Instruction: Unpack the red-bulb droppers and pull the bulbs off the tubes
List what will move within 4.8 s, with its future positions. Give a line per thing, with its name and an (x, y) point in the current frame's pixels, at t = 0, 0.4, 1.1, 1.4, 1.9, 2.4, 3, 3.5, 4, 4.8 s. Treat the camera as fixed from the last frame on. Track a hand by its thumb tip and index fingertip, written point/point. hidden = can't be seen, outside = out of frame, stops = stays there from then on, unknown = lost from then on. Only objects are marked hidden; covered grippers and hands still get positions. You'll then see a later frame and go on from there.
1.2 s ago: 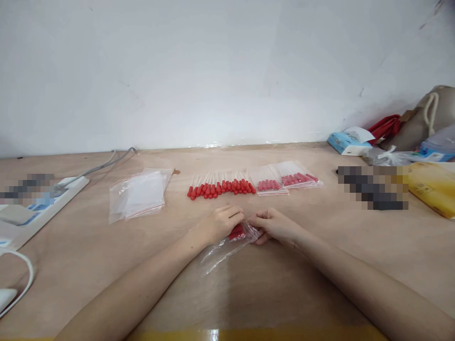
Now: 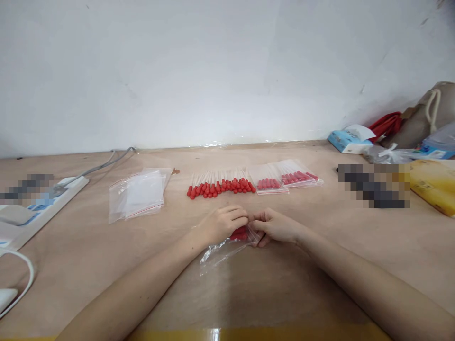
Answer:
clear zip bag: (227, 247) (226, 248) (227, 247) (226, 239) (230, 225) (231, 228) (234, 226) (233, 227) (233, 228) (231, 225)
small bunch of red-bulb droppers: hidden hidden hidden hidden hidden (241, 219) (254, 211) (271, 170) (251, 182) (250, 182)
small bunch of red-bulb droppers: hidden hidden hidden hidden hidden hidden (234, 227) (234, 227) (233, 228) (245, 222)
left hand: (246, 224)/(248, 224) (246, 226)/(243, 228) (244, 223)/(249, 222) (216, 248)/(221, 217) (220, 227)/(228, 214) stops
right hand: (250, 230)/(249, 235) (247, 229)/(251, 235) (246, 228)/(244, 231) (243, 234)/(240, 230) (243, 224)/(247, 215) (246, 222)/(246, 219) (265, 210)/(262, 205) (276, 176)/(273, 171) (261, 194)/(256, 187) (250, 228)/(245, 223)

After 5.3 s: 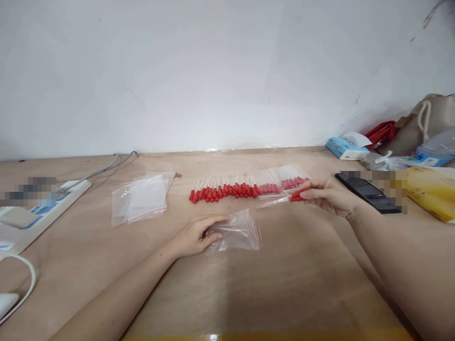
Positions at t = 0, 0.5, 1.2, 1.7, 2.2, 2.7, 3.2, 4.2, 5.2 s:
clear zip bag: (235, 232) (235, 240) (234, 239) (231, 236) (231, 238) (218, 237) (148, 195) (144, 198) (144, 198)
clear zip bag: (269, 183) (269, 183) (269, 183) (269, 183) (269, 183) (269, 183) (269, 183) (271, 183) (234, 217)
small bunch of red-bulb droppers: (285, 199) (255, 178) (247, 185) (247, 185) (247, 185) (247, 185) hidden hidden hidden
red-bulb dropper: hidden hidden hidden (271, 172) (271, 172) (270, 171) (237, 179) hidden hidden
left hand: (220, 234)/(228, 218) (232, 249)/(245, 236) (234, 254)/(247, 237) (235, 248)/(242, 234) (223, 224)/(220, 216) (211, 219)/(205, 220) (135, 197)/(135, 195) (204, 205)/(202, 195) (205, 208)/(210, 195)
right hand: (301, 194)/(298, 190) (255, 181)/(257, 178) (250, 190)/(247, 184) (258, 204)/(258, 206) (255, 217)/(252, 221) (278, 175)/(271, 170) (238, 180)/(234, 182) (279, 194)/(277, 197) (259, 204)/(263, 212)

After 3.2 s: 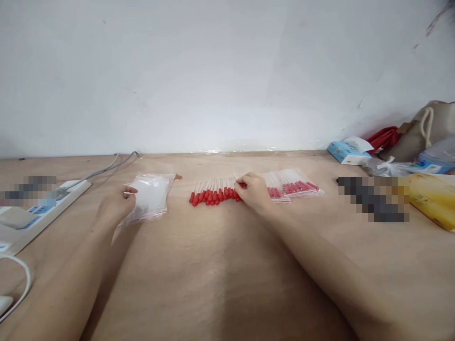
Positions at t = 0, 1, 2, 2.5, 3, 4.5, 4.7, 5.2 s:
clear zip bag: (274, 187) (273, 187) (236, 225) (231, 248) (230, 249) (225, 252) (228, 256) (235, 242)
left hand: (135, 199)/(135, 196) (204, 209)/(202, 198) (206, 212)/(211, 198) (240, 230)/(253, 227) (240, 229)/(247, 229) (237, 226)/(237, 229) (240, 227)/(240, 230) (225, 253)/(229, 226)
right hand: (239, 183)/(235, 185) (280, 198)/(278, 201) (261, 209)/(264, 217) (248, 231)/(251, 238) (254, 236)/(249, 233) (252, 245)/(254, 250) (250, 232)/(244, 236) (242, 236)/(242, 233)

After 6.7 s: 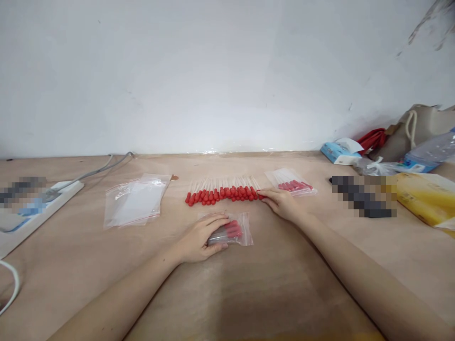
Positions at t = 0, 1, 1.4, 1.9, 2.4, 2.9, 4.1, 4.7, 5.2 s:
clear zip bag: (227, 230) (229, 231) (229, 230) (227, 224) (225, 227) (229, 228) (227, 229) (223, 233) (192, 194)
clear zip bag: (290, 182) (290, 182) (290, 182) (290, 182) (290, 182) (290, 182) (290, 182) (288, 182) (280, 187)
small bunch of red-bulb droppers: hidden (229, 228) (238, 225) (281, 175) (256, 185) (258, 189) (258, 189) hidden hidden
red-bulb dropper: hidden hidden hidden hidden (228, 231) (228, 231) (276, 183) (263, 191) (263, 191)
left hand: (226, 245)/(232, 221) (224, 239)/(232, 217) (226, 242)/(232, 216) (232, 250)/(244, 227) (232, 258)/(246, 240) (224, 235)/(229, 215) (234, 260)/(241, 230) (216, 219)/(211, 209) (183, 192)/(179, 195)
right hand: (264, 198)/(256, 194) (238, 234)/(237, 229) (245, 224)/(247, 222) (291, 181)/(293, 177) (262, 193)/(258, 191) (255, 220)/(252, 222) (277, 189)/(279, 187) (292, 186)/(301, 184) unknown

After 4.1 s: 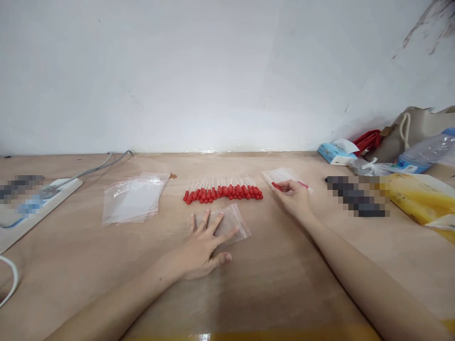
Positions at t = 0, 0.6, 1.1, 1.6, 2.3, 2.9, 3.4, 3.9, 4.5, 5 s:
clear zip bag: (223, 226) (220, 230) (190, 192) (169, 195) (137, 199) stops
clear zip bag: (284, 179) (284, 181) (275, 185) (259, 192) (229, 241) (224, 245) (221, 246) stops
red-bulb dropper: (272, 182) (260, 190) stops
left hand: (230, 256)/(237, 227) (213, 216)/(209, 207) (181, 190)/(177, 192) unknown
right hand: (274, 188)/(276, 186) (288, 185)/(297, 183) unknown

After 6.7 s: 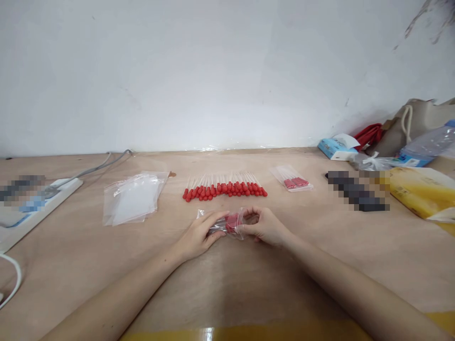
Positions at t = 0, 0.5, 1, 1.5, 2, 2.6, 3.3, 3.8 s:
small bunch of red-bulb droppers: hidden (227, 220) (234, 224) (273, 194) (271, 179) (266, 185) stops
right hand: (236, 229)/(239, 220) (236, 223)/(239, 215) (241, 231)/(243, 218) (288, 190)/(288, 185) (270, 183)/(275, 182) (270, 185)/(272, 186) (251, 215)/(250, 215) (242, 239)/(238, 227)

